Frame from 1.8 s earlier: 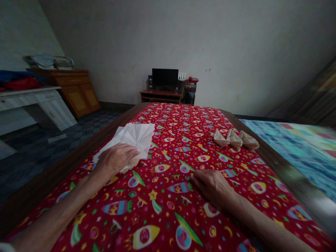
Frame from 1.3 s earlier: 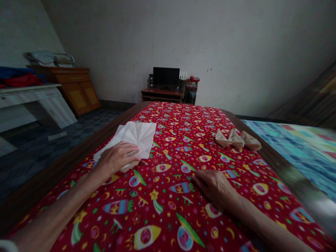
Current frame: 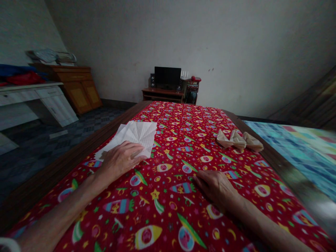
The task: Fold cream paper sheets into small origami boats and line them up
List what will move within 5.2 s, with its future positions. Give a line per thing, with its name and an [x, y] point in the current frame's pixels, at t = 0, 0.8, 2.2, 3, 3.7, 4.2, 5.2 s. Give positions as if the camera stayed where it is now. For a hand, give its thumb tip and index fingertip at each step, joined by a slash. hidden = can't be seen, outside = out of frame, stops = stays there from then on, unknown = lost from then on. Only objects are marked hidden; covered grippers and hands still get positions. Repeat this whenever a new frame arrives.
cream paper sheet: [140, 138] [139, 140] [179, 153] [186, 174] [186, 170] stops
left hand: [145, 158]/[144, 150] [143, 157]/[143, 151] [174, 172]/[174, 177] [174, 184]/[177, 183] [173, 173]/[165, 180] [181, 180]/[189, 174] [187, 190]/[196, 179]
right hand: [195, 178]/[200, 185] [195, 178]/[201, 185] [201, 175]/[197, 164] [212, 190]/[202, 189] [202, 173]/[205, 180] stops

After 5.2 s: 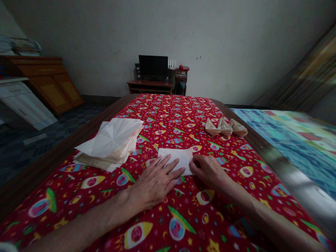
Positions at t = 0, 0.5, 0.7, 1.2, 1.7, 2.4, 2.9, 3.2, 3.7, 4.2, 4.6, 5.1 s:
left hand: [177, 182]/[185, 170] [176, 182]/[185, 171] [176, 183]/[185, 171] [177, 185]/[185, 173] [177, 185]/[185, 173] [156, 188]/[166, 174] [185, 184]/[190, 169] [173, 171]/[174, 154] [168, 176]/[169, 160] [174, 172]/[176, 169] [167, 161]/[173, 166] [163, 170]/[171, 172]
right hand: [192, 163]/[195, 169] [192, 162]/[196, 169] [192, 162]/[195, 168] [191, 162]/[195, 167] [193, 175]/[185, 160] [194, 198]/[188, 176] [193, 189]/[185, 175] [192, 185]/[185, 176] [183, 179]/[175, 172] [185, 176]/[185, 178] [190, 170]/[184, 167] [189, 176]/[185, 176]

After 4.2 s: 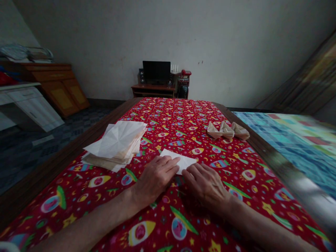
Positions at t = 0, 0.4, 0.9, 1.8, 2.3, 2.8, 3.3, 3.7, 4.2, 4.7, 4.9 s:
left hand: [176, 174]/[178, 171] [170, 163]/[176, 167] [165, 171]/[173, 174] [166, 164]/[162, 170] [169, 174]/[177, 165] [169, 176]/[177, 166] [175, 182]/[181, 170] [175, 181]/[179, 172] [167, 176]/[172, 169] [172, 172]/[174, 161] [172, 170]/[173, 158]
right hand: [187, 177]/[187, 180] [192, 171]/[186, 169] [191, 178]/[187, 177] [185, 159]/[189, 163] [185, 158]/[190, 166] [185, 158]/[191, 166] [185, 159]/[190, 164] [181, 183]/[174, 166] [190, 190]/[184, 171] [188, 182]/[183, 173] [188, 178]/[185, 176]

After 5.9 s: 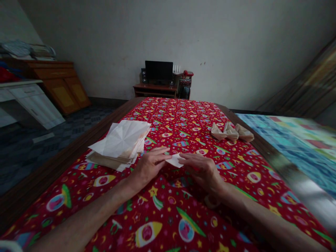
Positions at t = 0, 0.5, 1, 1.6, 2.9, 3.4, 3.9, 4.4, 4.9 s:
cream paper sheet: [176, 160] [180, 166] [182, 166] [186, 167] [189, 163] stops
left hand: [164, 159]/[172, 155] [179, 187]/[185, 174] [175, 173]/[180, 162] [178, 176]/[183, 172] [184, 179]/[185, 180] [183, 169]/[177, 175] stops
right hand: [186, 166]/[179, 163] [190, 181]/[187, 179] unknown

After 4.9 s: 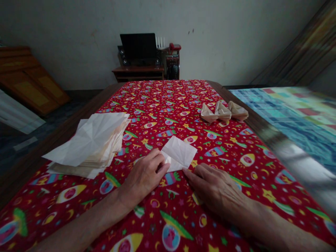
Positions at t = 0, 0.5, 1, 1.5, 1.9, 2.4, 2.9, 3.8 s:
cream paper sheet: [177, 154] [178, 153] [178, 154] [177, 154] [178, 153] [176, 154] [175, 155] [179, 162]
left hand: [167, 163]/[161, 169] [167, 163]/[161, 169] [167, 163]/[162, 169] [166, 164]/[166, 150] [172, 175]/[181, 169] [169, 192]/[178, 170] [153, 185]/[163, 172] [164, 159]/[170, 158]
right hand: [194, 184]/[184, 175] [191, 182]/[178, 170] [190, 181]/[182, 176] [190, 181]/[186, 179] [191, 180]/[189, 181] [191, 180]/[188, 180] [191, 180]/[188, 180] [189, 170]/[188, 172]

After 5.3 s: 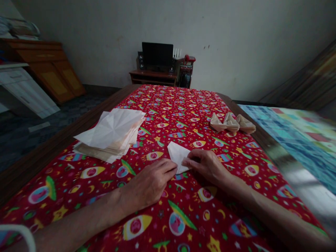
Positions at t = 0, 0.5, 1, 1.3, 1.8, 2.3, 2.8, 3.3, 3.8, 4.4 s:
left hand: [169, 177]/[180, 175] [169, 181]/[180, 181] [170, 179]/[184, 172] [172, 181]/[185, 173] [171, 183]/[184, 173] [170, 183]/[184, 174] [181, 179]/[189, 165] [179, 170]/[186, 167] [179, 161]/[185, 145] [176, 155]/[178, 146]
right hand: [185, 161]/[189, 165] [184, 161]/[191, 165] [184, 161]/[190, 164] [184, 160]/[191, 164] [186, 158]/[191, 161] [187, 195]/[182, 169] [194, 188]/[189, 169] [194, 168]/[197, 171] [196, 165]/[199, 160] [197, 162]/[196, 157]

